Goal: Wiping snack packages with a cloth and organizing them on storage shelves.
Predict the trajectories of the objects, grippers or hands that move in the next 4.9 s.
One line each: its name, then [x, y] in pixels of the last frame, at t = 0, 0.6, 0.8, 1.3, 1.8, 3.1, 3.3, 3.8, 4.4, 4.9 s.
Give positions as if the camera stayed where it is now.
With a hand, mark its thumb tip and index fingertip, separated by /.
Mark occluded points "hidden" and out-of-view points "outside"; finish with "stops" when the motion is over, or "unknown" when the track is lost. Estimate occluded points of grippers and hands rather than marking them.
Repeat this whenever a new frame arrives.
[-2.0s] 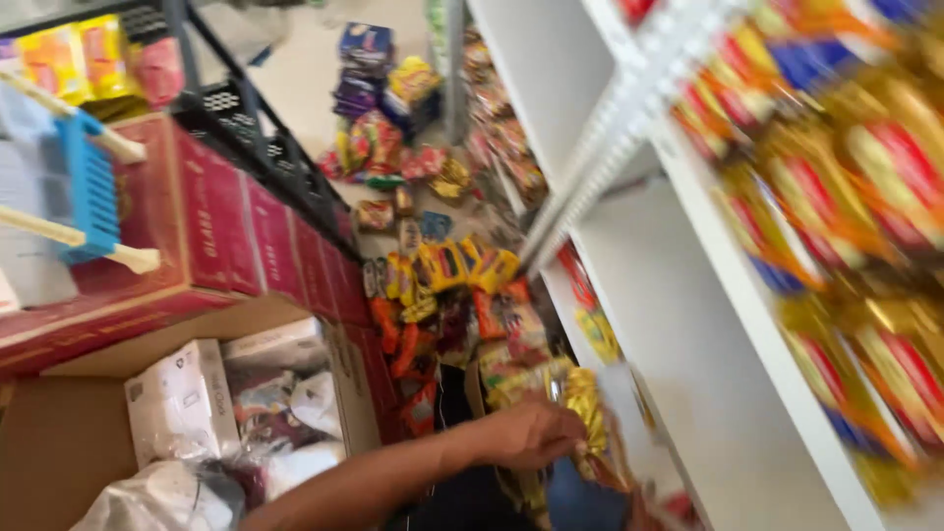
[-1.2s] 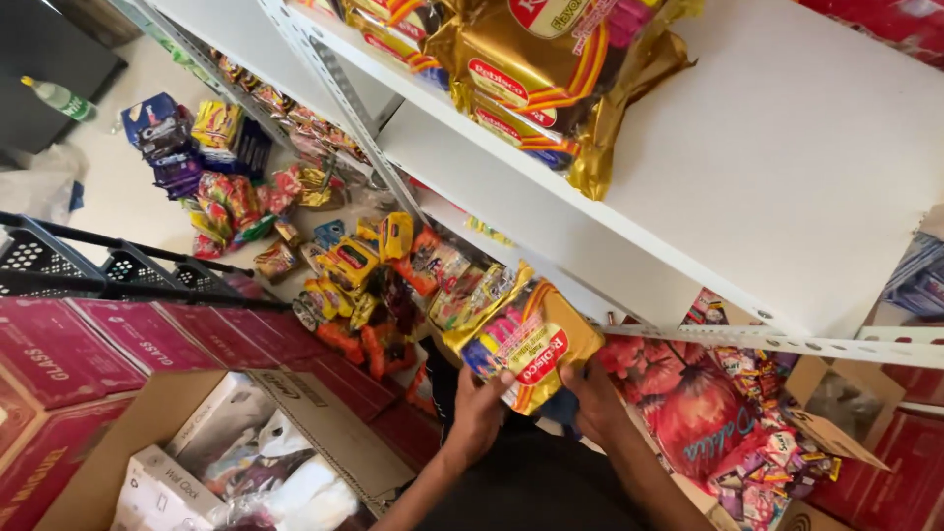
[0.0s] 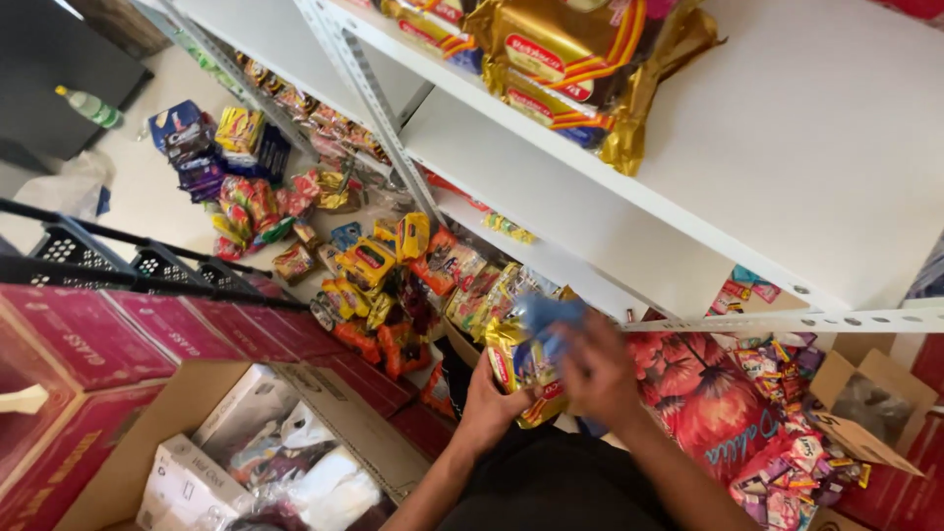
gold Rebisco snack pack: [522, 366] [529, 370] [524, 370] [532, 374] [531, 355] [517, 326] [515, 327] [512, 321] [515, 316] [514, 324]
blue cloth: [547, 322] [566, 322] [548, 320] [573, 339] [596, 310] [552, 323] [558, 313] [579, 308] [592, 312] [589, 318]
left hand: [538, 393]/[522, 351] [542, 401]/[534, 349] [547, 403]/[534, 344] [542, 399]/[532, 357] [526, 376]/[513, 338] [497, 342]/[518, 339] [491, 338]/[519, 334] [491, 333]/[517, 323] [494, 331]/[514, 318] [499, 347]/[497, 323]
right hand: [563, 352]/[551, 330] [563, 353]/[554, 348] [566, 369]/[553, 346] [572, 371]/[562, 352] [580, 339]/[580, 312] [542, 369]/[530, 341] [560, 353]/[547, 319] [578, 323]/[577, 296] [582, 302]/[594, 287] [585, 326]/[581, 309]

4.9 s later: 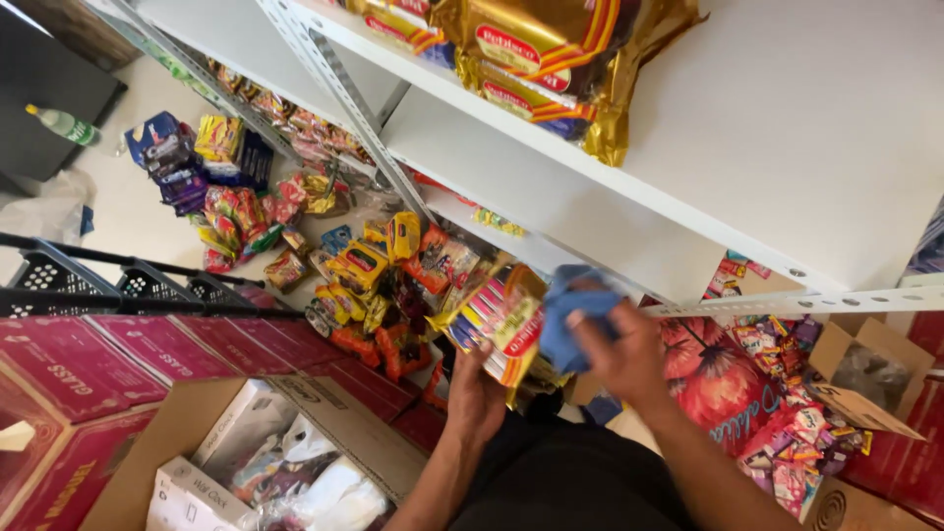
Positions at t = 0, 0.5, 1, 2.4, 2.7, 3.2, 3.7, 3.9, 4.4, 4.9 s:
gold Rebisco snack pack: [504, 323] [503, 349] [513, 363] [523, 327] [494, 322] [505, 354] [501, 354] [506, 363] [510, 371] [513, 386]
blue cloth: [577, 316] [525, 298] [559, 292] [593, 296] [549, 345] [529, 319] [512, 343] [537, 320] [536, 305] [520, 343]
left hand: [490, 348]/[488, 323] [499, 370]/[496, 341] [477, 383]/[495, 354] [489, 327]/[477, 307] [479, 333]/[519, 327] [487, 334]/[525, 333] [461, 341]/[492, 343] [461, 344]/[492, 347] [463, 348]/[493, 354] [468, 343]/[499, 347]
right hand: [574, 324]/[568, 307] [526, 334]/[526, 285] [566, 304]/[544, 296] [542, 336]/[575, 301] [522, 398]/[545, 334] [524, 351]/[530, 320] [512, 377]/[513, 333] [527, 353]/[528, 308] [534, 339]/[531, 296] [525, 380]/[512, 336]

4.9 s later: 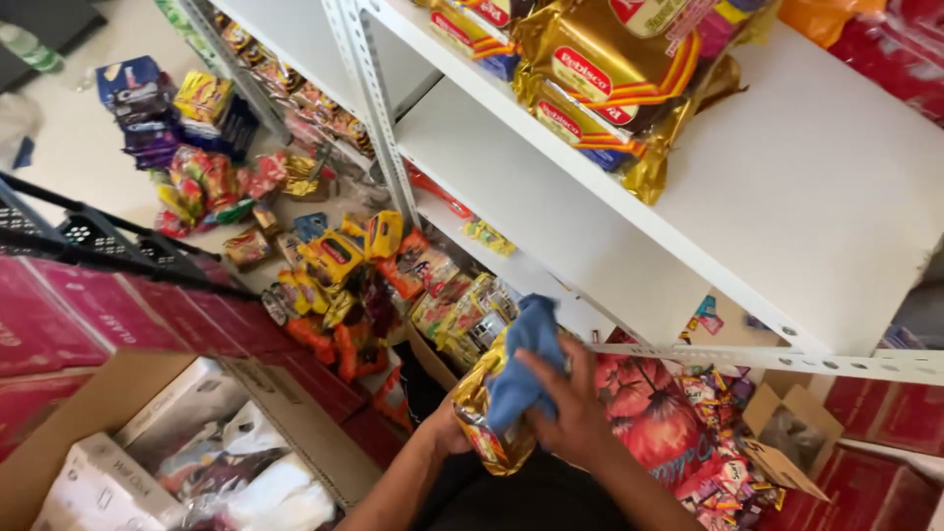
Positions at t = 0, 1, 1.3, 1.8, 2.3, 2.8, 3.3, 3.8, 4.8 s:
gold Rebisco snack pack: [494, 406] [499, 387] [500, 366] [488, 349] [483, 354] [511, 379] [532, 394] [547, 377] [525, 397]
blue cloth: [525, 364] [530, 330] [508, 375] [493, 392] [501, 387] [583, 341] [595, 343] [633, 330] [625, 332]
left hand: [456, 355]/[486, 364] [436, 362]/[464, 375] [434, 364]/[461, 378] [425, 363]/[452, 379] [427, 365]/[452, 385] [493, 353]/[517, 380] [461, 349]/[517, 374] [540, 415]/[527, 358] [502, 398]/[498, 364]
right hand: [523, 402]/[520, 356] [536, 358]/[530, 315] [501, 414]/[491, 371] [493, 443]/[478, 396] [503, 438]/[488, 389] [568, 340]/[567, 334] [575, 364]/[579, 348] [621, 357]/[619, 337] [634, 344]/[621, 346]

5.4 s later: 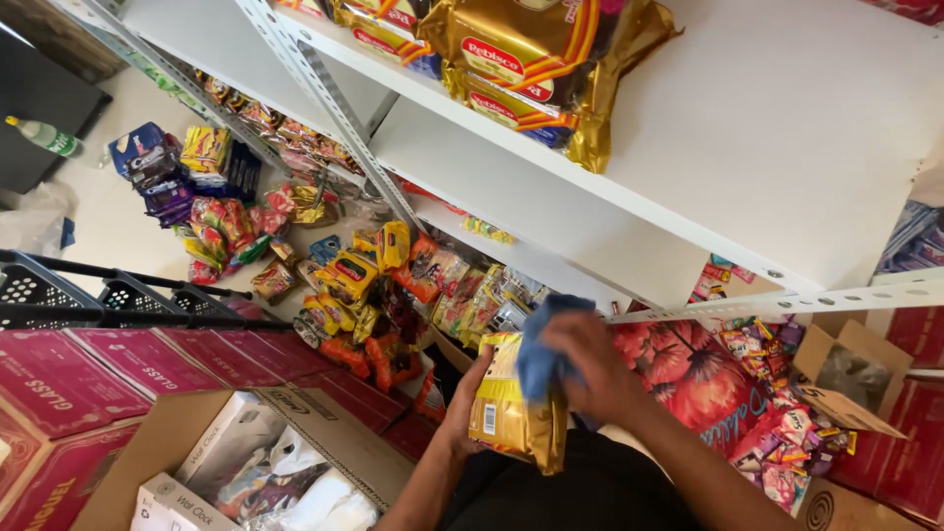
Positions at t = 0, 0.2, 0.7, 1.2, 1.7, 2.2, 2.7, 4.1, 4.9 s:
gold Rebisco snack pack: [519, 401] [522, 411] [519, 409] [514, 400] [514, 396] [517, 399] [503, 371] [477, 372] [480, 340]
blue cloth: [547, 342] [542, 347] [547, 347] [557, 349] [557, 342] [555, 337] [553, 372] [530, 354] [516, 348]
left hand: [486, 351]/[518, 375] [487, 355]/[521, 373] [492, 352]/[535, 367] [492, 349]/[531, 361] [487, 347]/[526, 370] [483, 356]/[531, 369] [465, 345]/[499, 351] [430, 350]/[446, 349] [475, 344]/[462, 340]
right hand: [552, 370]/[540, 344] [545, 368]/[544, 341] [554, 361]/[553, 325] [566, 367]/[560, 326] [552, 357]/[555, 333] [556, 340]/[558, 325] [560, 373]/[558, 362] [543, 381]/[540, 342] [514, 387]/[516, 360]

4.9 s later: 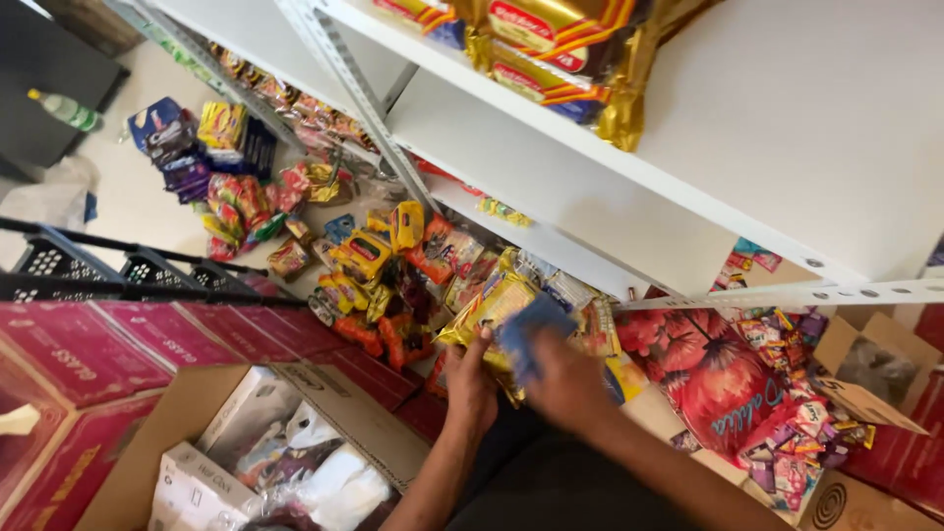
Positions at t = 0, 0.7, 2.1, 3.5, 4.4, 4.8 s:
gold Rebisco snack pack: [494, 324] [514, 326] [505, 320] [525, 319] [521, 326] [519, 326]
blue cloth: [531, 333] [582, 294] [551, 325] [558, 339] [618, 313] [602, 377]
left hand: [489, 329]/[475, 324] [482, 324]/[508, 324] [482, 323]/[508, 319] [498, 325]/[524, 327] [484, 333]/[514, 327] [483, 345]/[505, 327]
right hand: [529, 373]/[531, 346] [575, 315]/[586, 296] [540, 364]/[560, 335] [581, 364]/[563, 336] [621, 321]/[621, 285] [583, 336]/[589, 340]

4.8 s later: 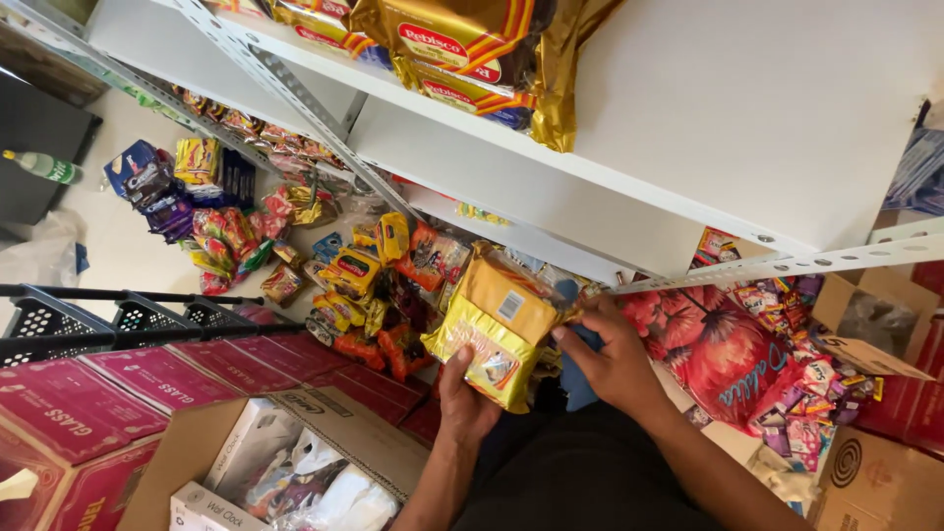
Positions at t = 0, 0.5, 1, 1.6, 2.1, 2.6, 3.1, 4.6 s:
gold Rebisco snack pack: [494, 329] [490, 326] [495, 324] [503, 313] [537, 321] [557, 331] [525, 363] [505, 330]
blue cloth: [577, 372] [577, 371] [596, 376] [532, 358] [504, 339] [489, 377] [578, 310] [493, 377]
left hand: [463, 351]/[485, 330] [459, 351]/[481, 329] [459, 342]/[476, 325] [511, 367]/[495, 325] [521, 391]/[498, 327] [533, 396]/[512, 363] [510, 383]/[497, 351] [460, 347]/[493, 335]
right hand: [554, 334]/[561, 337] [563, 336]/[559, 329] [578, 339]/[579, 339] [546, 367]/[528, 339] [528, 370]/[509, 347] [525, 388]/[495, 373] [593, 324]/[582, 304] [513, 409]/[500, 387]

